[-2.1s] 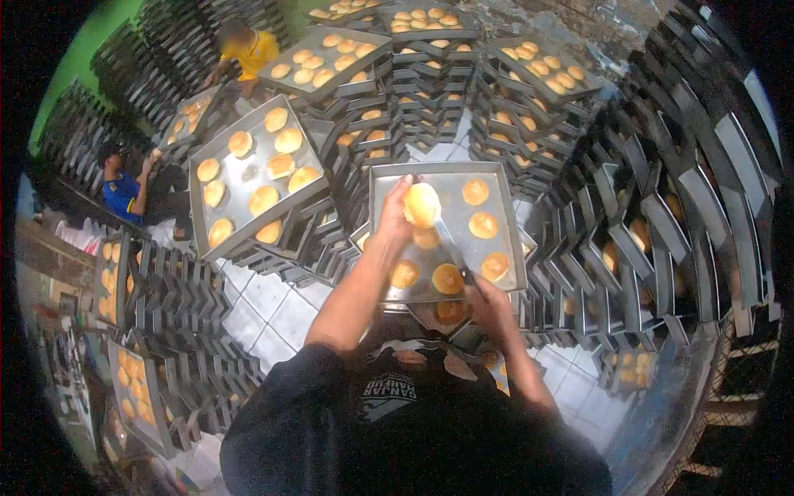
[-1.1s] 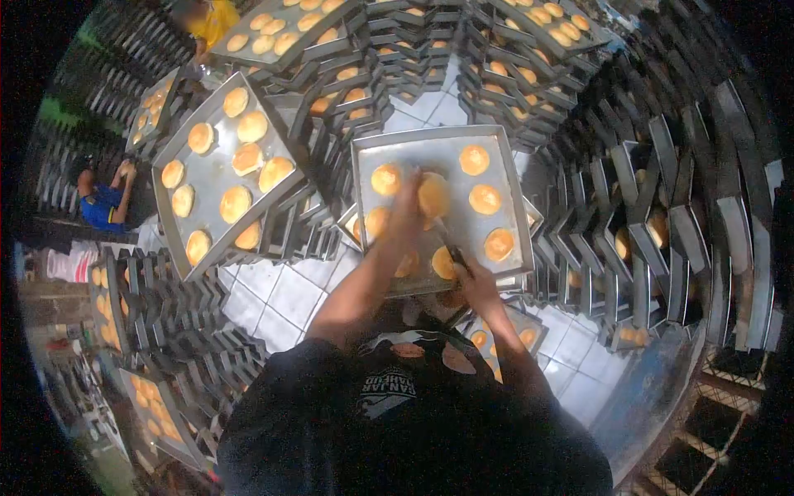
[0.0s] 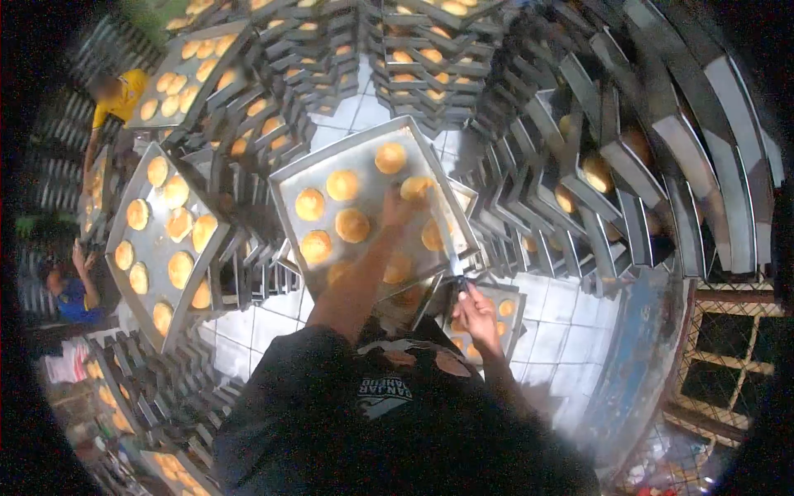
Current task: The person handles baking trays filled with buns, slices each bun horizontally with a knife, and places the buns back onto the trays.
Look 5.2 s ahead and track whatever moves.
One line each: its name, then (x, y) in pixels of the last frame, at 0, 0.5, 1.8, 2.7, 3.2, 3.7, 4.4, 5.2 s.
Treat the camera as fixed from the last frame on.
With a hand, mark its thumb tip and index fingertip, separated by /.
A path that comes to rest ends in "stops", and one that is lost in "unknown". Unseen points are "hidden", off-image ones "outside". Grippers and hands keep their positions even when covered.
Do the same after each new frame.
long knife with black handle: (452, 254) (400, 250) (393, 259) (403, 279) (404, 268) (419, 284) (456, 289) (391, 227)
round golden bun: (417, 190) (342, 197) (346, 210) (358, 223) (373, 222) (375, 202) (391, 219) (391, 219)
round golden bun: (390, 157) (390, 157) (390, 157) (390, 157) (390, 157) (390, 157) (394, 159) (344, 186)
left hand: (425, 193)/(412, 185) (307, 191)/(327, 181) (316, 193)/(333, 192) (342, 199)/(350, 203) (363, 206)/(373, 205) (348, 180)/(371, 182) (402, 157)/(389, 141) (313, 163)/(334, 162)
right hand: (461, 298)/(456, 285) (428, 290)/(421, 267) (427, 307)/(419, 289) (436, 310)/(429, 303) (422, 295)/(418, 279) (439, 323)/(436, 319) (461, 344)/(464, 342) (426, 284)/(423, 261)

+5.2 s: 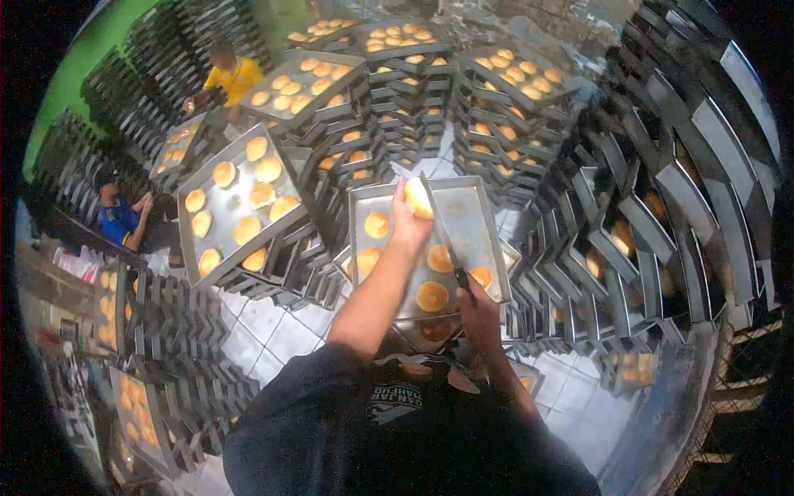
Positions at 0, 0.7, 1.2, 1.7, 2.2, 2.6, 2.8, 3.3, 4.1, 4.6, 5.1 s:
long knife with black handle: (445, 238) (462, 247) (459, 247) (460, 258) (446, 260) (438, 264) (441, 280) (448, 371) (448, 464) (438, 471) outside
metal baking tray of buns: (521, 382) (521, 382) (521, 382) (521, 382) (521, 382) (521, 382) (521, 382) (521, 382) (521, 382) (506, 409) (502, 446)
round golden bun: (418, 200) (448, 232) (450, 234) (444, 229) (436, 228) (442, 242) (449, 224) (450, 216) stops
round golden bun: (499, 421) (499, 421) (499, 421) (499, 421) (499, 421) (499, 421) (499, 421) (499, 421) (499, 421) (501, 424) (473, 466)
round golden bun: (481, 416) (481, 416) (481, 416) (481, 416) (481, 416) (481, 416) (481, 416) (481, 416) (481, 416) (483, 418) (459, 452)
round golden bun: (463, 407) (463, 407) (463, 407) (463, 407) (463, 407) (463, 407) (463, 407) (463, 407) (463, 407) (463, 411) (444, 433)
round golden bun: hidden hidden hidden hidden hidden hidden hidden (473, 389) (473, 389) (472, 390) (468, 413)
round golden bun: (492, 398) (492, 398) (492, 398) (492, 398) (492, 398) (492, 398) (492, 398) (492, 398) (492, 398) (493, 399) (481, 432)
left hand: (400, 175)/(416, 180) (434, 197)/(448, 209) (441, 206)/(454, 217) (436, 199)/(446, 208) (423, 197)/(436, 206) (422, 212)/(440, 224) (425, 194)/(441, 200) (425, 253)/(419, 241) (443, 407)/(443, 402) (457, 395)/(457, 394) (461, 414)/(459, 406)
right hand: (461, 292)/(463, 274) (469, 287)/(472, 267) (466, 283)/(468, 265) (466, 289)/(468, 275) (452, 287)/(455, 273) (441, 282)/(443, 271) (441, 325)/(443, 318) (434, 412)/(438, 410) (431, 473)/(428, 473) (422, 479)/(422, 479) outside/(440, 494)

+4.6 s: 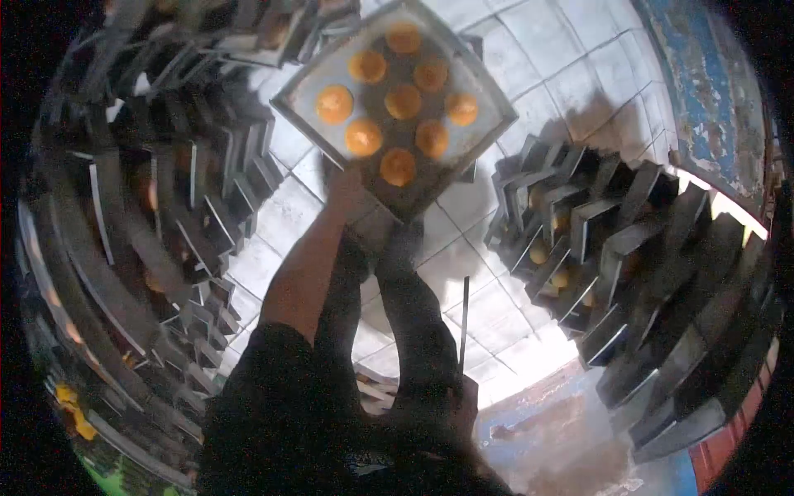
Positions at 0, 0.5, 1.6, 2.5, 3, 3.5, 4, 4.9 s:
long knife with black handle: (464, 329) (497, 433) hidden hidden hidden hidden hidden hidden
metal baking tray of buns: (396, 105) outside (50, 354) (50, 316) stops
round golden bun: (462, 109) (467, 360) hidden (64, 377) hidden hidden hidden hidden
round golden bun: (431, 136) (391, 366) (79, 389) stops
round golden bun: (397, 166) (328, 350) (86, 380) (76, 365) stops
round golden bun: (362, 136) (284, 288) (55, 353) (51, 331) stops
round golden bun: (402, 100) (374, 270) (47, 325) (45, 315) stops
left hand: (357, 170)/(360, 166) (258, 336)/(253, 310) (67, 392)/(69, 388) (63, 382)/(55, 361) unknown
right hand: (450, 386)/(456, 377) (478, 447)/(482, 435) unknown

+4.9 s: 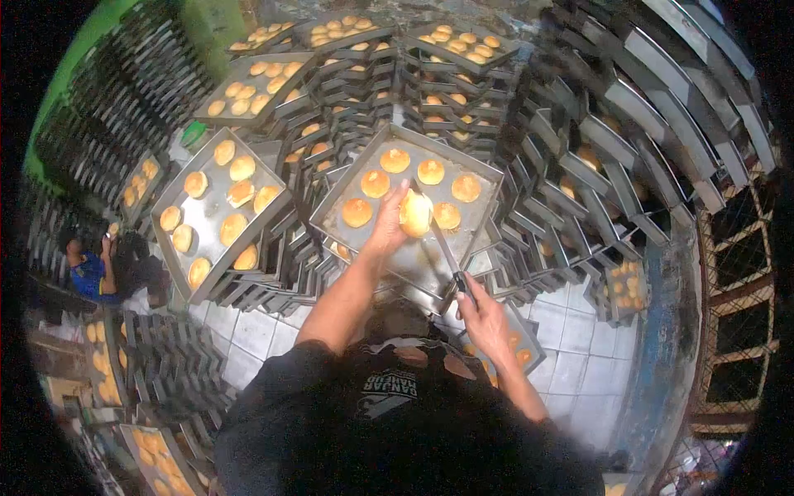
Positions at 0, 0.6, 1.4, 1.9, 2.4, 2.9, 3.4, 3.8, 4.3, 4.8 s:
long knife with black handle: (444, 246) (454, 249) (451, 260) (509, 324) (453, 260) (418, 215) (442, 225) (442, 222) (441, 239) (430, 249)
round golden bun: (416, 213) (440, 229) (437, 223) (433, 245) stops
round golden bun: (386, 231) (386, 231) (386, 231) (386, 231) (394, 231) (385, 190) (421, 205) (430, 220) (425, 220) (406, 211)
left hand: (407, 182)/(419, 190) (432, 201)/(440, 207) (420, 197)/(444, 212) (428, 232)/(430, 234) (404, 237)/(390, 224) (364, 173)/(387, 173) (401, 179)/(420, 187) (414, 192)/(429, 200) (421, 197)/(430, 203) (395, 185)/(402, 191)
right hand: (462, 293)/(468, 272) (462, 270)/(464, 249) (460, 292)/(459, 271) (518, 354)/(513, 347) (472, 312)/(467, 306) (437, 266)/(440, 242) (453, 259)/(455, 235) (452, 263)/(455, 242) (452, 268)/(451, 248) (449, 284)/(447, 266)

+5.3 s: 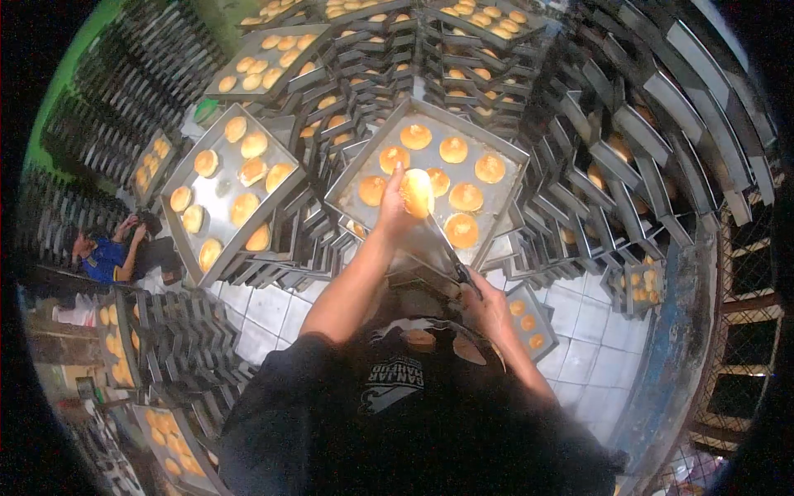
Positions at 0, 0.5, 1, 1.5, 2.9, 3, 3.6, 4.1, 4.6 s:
long knife with black handle: (444, 246) (457, 256) (465, 245) (425, 202) (439, 226) (447, 223) (449, 241) (456, 251) (422, 233)
round golden bun: (417, 193) (419, 207) (428, 217) stops
round golden bun: (372, 191) (372, 191) (378, 190) (380, 175) (414, 195) (434, 210) (426, 206) (419, 208) (384, 194)
left hand: (399, 165)/(421, 175) (412, 198)/(412, 195) (389, 190)/(370, 182) (357, 161)/(379, 158) (400, 168)/(416, 169) (425, 181)/(440, 180) (418, 176)/(422, 169) (395, 183)/(418, 186) (356, 177)/(384, 175)
right hand: (463, 286)/(466, 264) (481, 303)/(478, 291) (477, 295)/(477, 286) (448, 259)/(448, 240) (456, 279)/(456, 256) (459, 259)/(461, 239) (469, 278)/(467, 257) (478, 285)/(475, 264) (445, 266)/(441, 254)

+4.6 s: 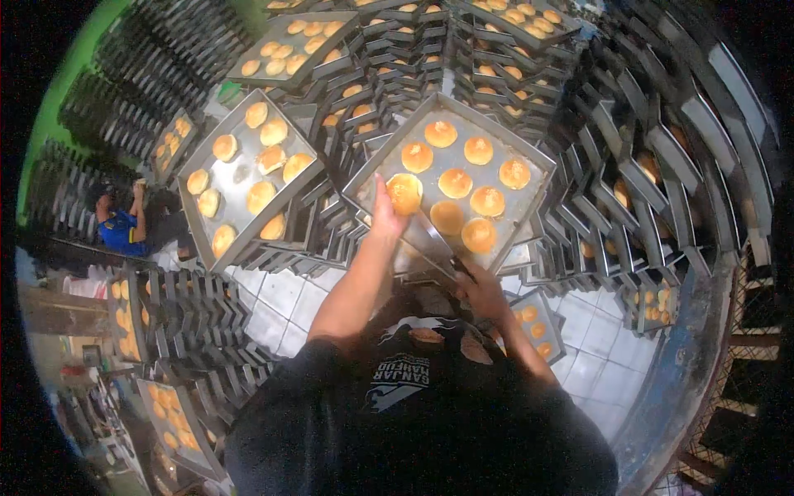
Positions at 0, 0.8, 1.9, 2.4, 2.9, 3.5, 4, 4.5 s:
long knife with black handle: (438, 239) (476, 220) (483, 201) (473, 198) (462, 219) (466, 223) (443, 210) (480, 237)
round golden bun: (417, 156) (427, 164) (459, 184) (450, 172) (430, 171) (455, 190) (433, 175) (410, 153)
left hand: (375, 174)/(404, 174) (438, 170)/(422, 156) (434, 155)/(456, 161) (429, 146)/(452, 152) (417, 144)/(435, 149) (439, 168)/(455, 179) (411, 157)/(433, 159) (425, 146)/(419, 145)
right hand: (458, 276)/(455, 262) (480, 278)/(483, 269) (494, 247)/(500, 221) (486, 246)/(493, 221) (481, 269)/(486, 244) (471, 250)/(473, 226) (451, 232)/(453, 214) (489, 294)/(490, 283)

